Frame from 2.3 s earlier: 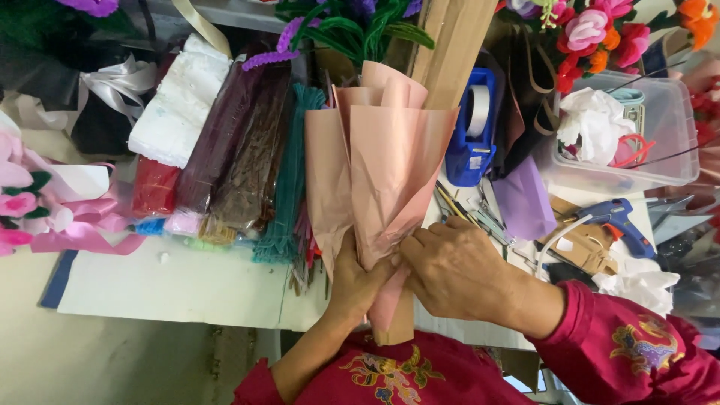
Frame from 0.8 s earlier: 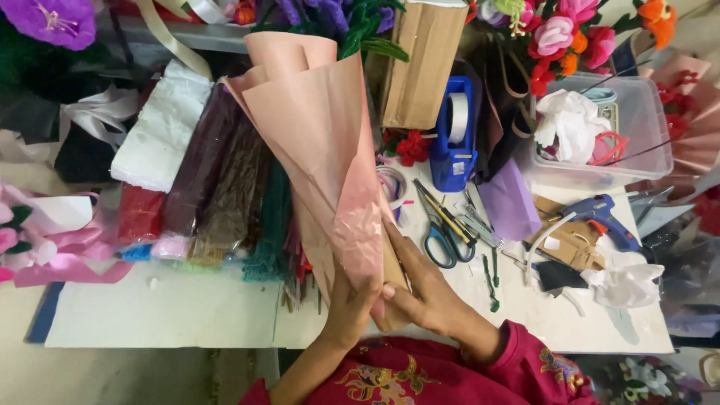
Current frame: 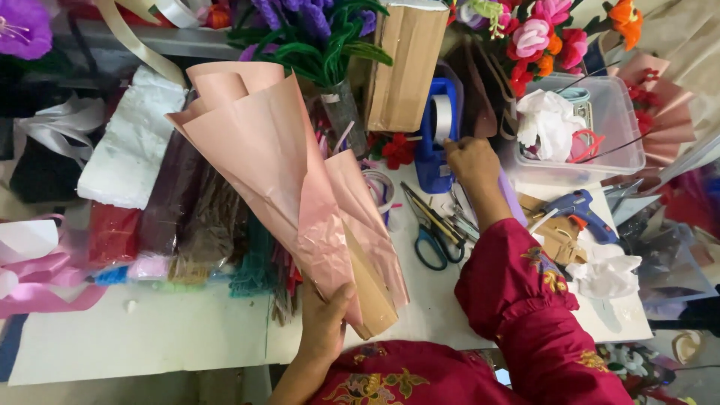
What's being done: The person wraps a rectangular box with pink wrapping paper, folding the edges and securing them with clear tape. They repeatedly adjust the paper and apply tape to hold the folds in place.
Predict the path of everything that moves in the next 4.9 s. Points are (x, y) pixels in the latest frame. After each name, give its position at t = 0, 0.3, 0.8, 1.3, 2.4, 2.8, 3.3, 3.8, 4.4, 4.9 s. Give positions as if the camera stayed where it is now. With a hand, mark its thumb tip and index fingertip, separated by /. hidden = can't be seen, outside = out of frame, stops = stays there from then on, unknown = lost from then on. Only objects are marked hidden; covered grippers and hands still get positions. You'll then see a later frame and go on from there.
cardboard box wrapped in pink paper: (302, 208) (302, 206) (306, 206) (314, 204) (336, 211) (344, 205) (351, 198) (353, 195) (342, 202) (324, 206)
strip of clear tape: hidden hidden (446, 156) (446, 162) (420, 276) (384, 290) (398, 277) (399, 285) (396, 306) (386, 296)
left hand: (352, 286)/(329, 249) (352, 287)/(324, 247) (354, 285)/(326, 243) (361, 283)/(333, 244) (388, 309)/(354, 244) (391, 311)/(325, 235) (363, 294)/(316, 228) (363, 285)/(326, 233) (366, 284)/(306, 236) (375, 281)/(292, 237)
right hand: (447, 139)/(453, 153) (449, 140)/(450, 144) (449, 167)/(450, 174) (447, 168)/(451, 176) (426, 279)/(424, 286) (391, 290)/(401, 298) (409, 276)/(402, 284) (408, 283)/(406, 297) (401, 308)/(412, 316) (396, 296)/(407, 301)

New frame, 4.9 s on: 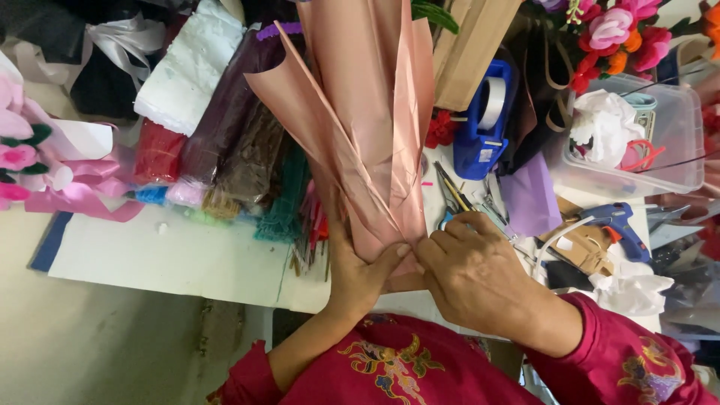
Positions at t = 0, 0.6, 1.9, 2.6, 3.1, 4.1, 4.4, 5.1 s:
cardboard box wrapped in pink paper: (369, 158) (370, 155) (368, 153) (378, 156) (368, 154) (390, 160) (430, 176) (428, 202)
strip of clear tape: (414, 256) (420, 249) (428, 262) hidden hidden hidden hidden hidden
left hand: (405, 242)/(332, 183) (422, 251)/(338, 184) (415, 261)/(331, 187) (422, 262)/(369, 194) (361, 244)/(347, 192) (423, 253)/(374, 194) (425, 250)/(385, 193) (424, 291)/(385, 203)
right hand: (424, 258)/(434, 266) (429, 259)/(440, 261) (435, 262)/(449, 268) (435, 262)/(426, 203) (452, 261)/(435, 203) (435, 274)/(438, 211) (431, 258)/(471, 194) (427, 257)/(439, 207)

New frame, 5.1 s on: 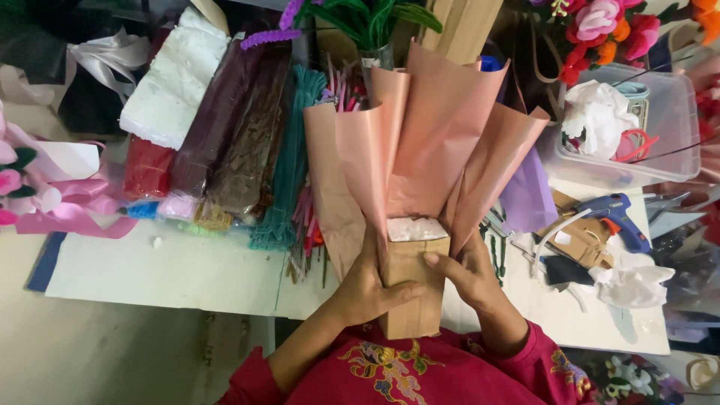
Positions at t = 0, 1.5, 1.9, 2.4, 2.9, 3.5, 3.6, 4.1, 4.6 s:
cardboard box wrapped in pink paper: (422, 202) (269, 187) (243, 194) (202, 186) (294, 178) (322, 178) (327, 176) (359, 181) (378, 193)
folded pink paper sheet: hidden (383, 200) (422, 170) stops
folded pink paper sheet: (334, 191) (334, 191) (334, 191) (355, 176) (375, 176) hidden hidden hidden hidden
left hand: (421, 293)/(378, 206) (274, 241)/(316, 204) (235, 262)/(299, 218) (227, 246)/(267, 209) (302, 248)/(309, 221) (350, 246)/(329, 216) (344, 238)/(331, 218) (380, 247)/(364, 218) (399, 258)/(380, 219)
right hand: (423, 258)/(434, 207) (402, 230)/(404, 188) (440, 204)/(448, 165) (382, 215)/(376, 209) (393, 215)/(387, 218) (395, 189)/(385, 175) (408, 210)/(388, 192) (387, 240)/(390, 189) (406, 205)/(403, 163)

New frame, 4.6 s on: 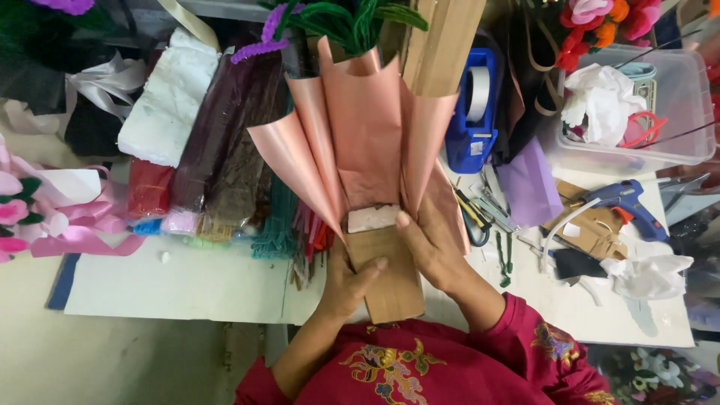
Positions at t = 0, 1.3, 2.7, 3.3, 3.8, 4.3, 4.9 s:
cardboard box wrapped in pink paper: (369, 197) (390, 204) (347, 193) (335, 187) (321, 188) stops
left hand: (395, 261)/(375, 222) (396, 275)/(366, 217) (362, 247)/(347, 211) (380, 254)/(328, 192) (369, 234)/(315, 195) (366, 236)/(311, 197) (371, 239)/(315, 197)
right hand: (395, 208)/(391, 165) (432, 170)/(406, 143) (377, 275)/(386, 206) (400, 289)/(369, 228) (489, 117)/(506, 126) (491, 113)/(496, 117) (485, 148)/(483, 162)

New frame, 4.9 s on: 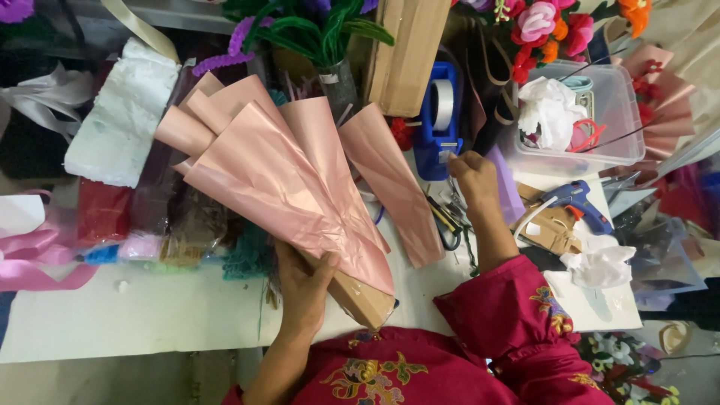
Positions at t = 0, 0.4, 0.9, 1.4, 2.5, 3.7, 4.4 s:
cardboard box wrapped in pink paper: (295, 205) (296, 206) (304, 209) (291, 207) (287, 221) (242, 237) (240, 238)
strip of clear tape: (447, 152) (444, 155) (444, 157) (451, 171) (376, 314) (340, 252) (332, 282)
left hand: (352, 254)/(291, 214) (348, 255)/(291, 216) (354, 258)/(302, 216) (328, 251)/(289, 214) (313, 252)/(298, 212) (332, 253)/(289, 233) (327, 263)/(285, 248)
right hand: (451, 158)/(450, 171) (444, 160)/(446, 169) (445, 160)/(448, 167) (452, 174)/(455, 178) (372, 325)/(394, 317) (337, 254)/(341, 279) (336, 294)/(368, 300)

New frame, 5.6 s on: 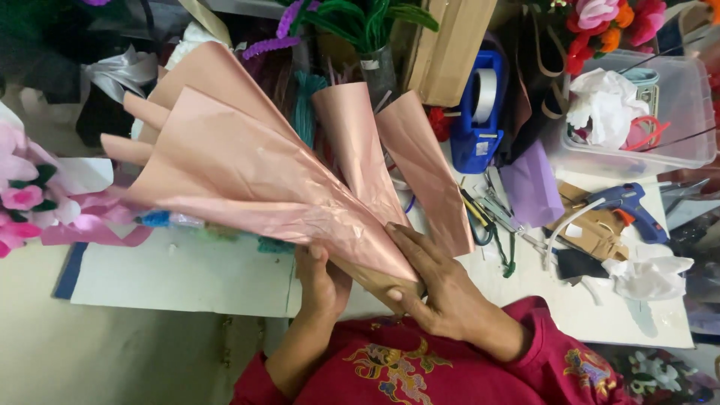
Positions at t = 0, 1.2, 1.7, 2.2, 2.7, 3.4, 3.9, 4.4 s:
cardboard box wrapped in pink paper: (281, 197) (289, 193) (286, 191) (290, 192) (290, 193) (295, 190) (308, 184) (310, 184)
strip of clear tape: hidden hidden hidden (486, 136) (486, 139) (482, 200) (425, 262) (391, 259)
left hand: (320, 253)/(320, 209) (367, 243)/(346, 213) (367, 239)/(344, 212) (370, 241)/(348, 213) (372, 241)/(349, 214) (371, 246)/(352, 215) (388, 251)/(361, 217) (379, 258)/(356, 223)
right hand: (392, 290)/(390, 227) (489, 128)/(497, 130) (490, 122)/(492, 127) (486, 147)/(484, 150) (485, 143)/(489, 151) (479, 201)/(482, 208) (428, 264)/(435, 276) (391, 261)/(406, 270)

